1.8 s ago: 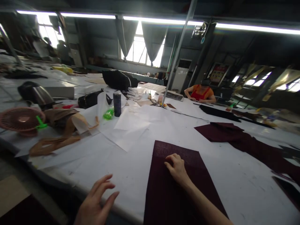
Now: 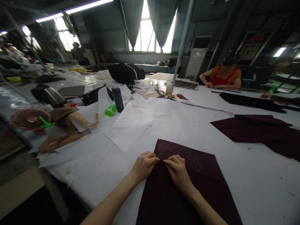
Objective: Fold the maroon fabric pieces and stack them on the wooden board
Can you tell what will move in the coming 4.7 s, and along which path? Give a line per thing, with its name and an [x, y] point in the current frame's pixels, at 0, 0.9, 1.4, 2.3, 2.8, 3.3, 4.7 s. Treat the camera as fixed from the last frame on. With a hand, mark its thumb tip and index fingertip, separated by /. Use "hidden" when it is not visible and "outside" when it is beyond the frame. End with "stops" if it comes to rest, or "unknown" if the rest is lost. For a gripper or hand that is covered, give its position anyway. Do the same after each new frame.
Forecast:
maroon fabric piece: [185, 195] [188, 199] [190, 206] [192, 209] [195, 210] [198, 214] [195, 213]
left hand: [156, 162]/[160, 161] [151, 162]/[156, 160] [157, 170]/[164, 162] [172, 176]/[181, 168] [184, 181]/[193, 172] [197, 185]/[203, 176] [157, 172]/[159, 165]
right hand: [168, 164]/[163, 163] [168, 168]/[161, 163] [173, 169]/[166, 165] [197, 177]/[188, 173] [208, 181]/[199, 176] [221, 186]/[211, 180] [242, 193]/[227, 186]

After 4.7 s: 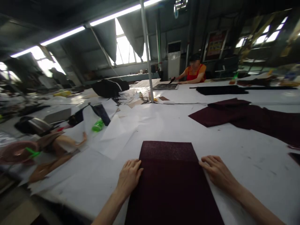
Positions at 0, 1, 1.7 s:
maroon fabric piece: [172, 193] [164, 192] [159, 193]
left hand: [140, 168]/[142, 162] [136, 181]/[128, 164] [136, 182]/[127, 165]
right hand: [207, 165]/[196, 163] [141, 166]/[140, 162] [140, 163]/[139, 164]

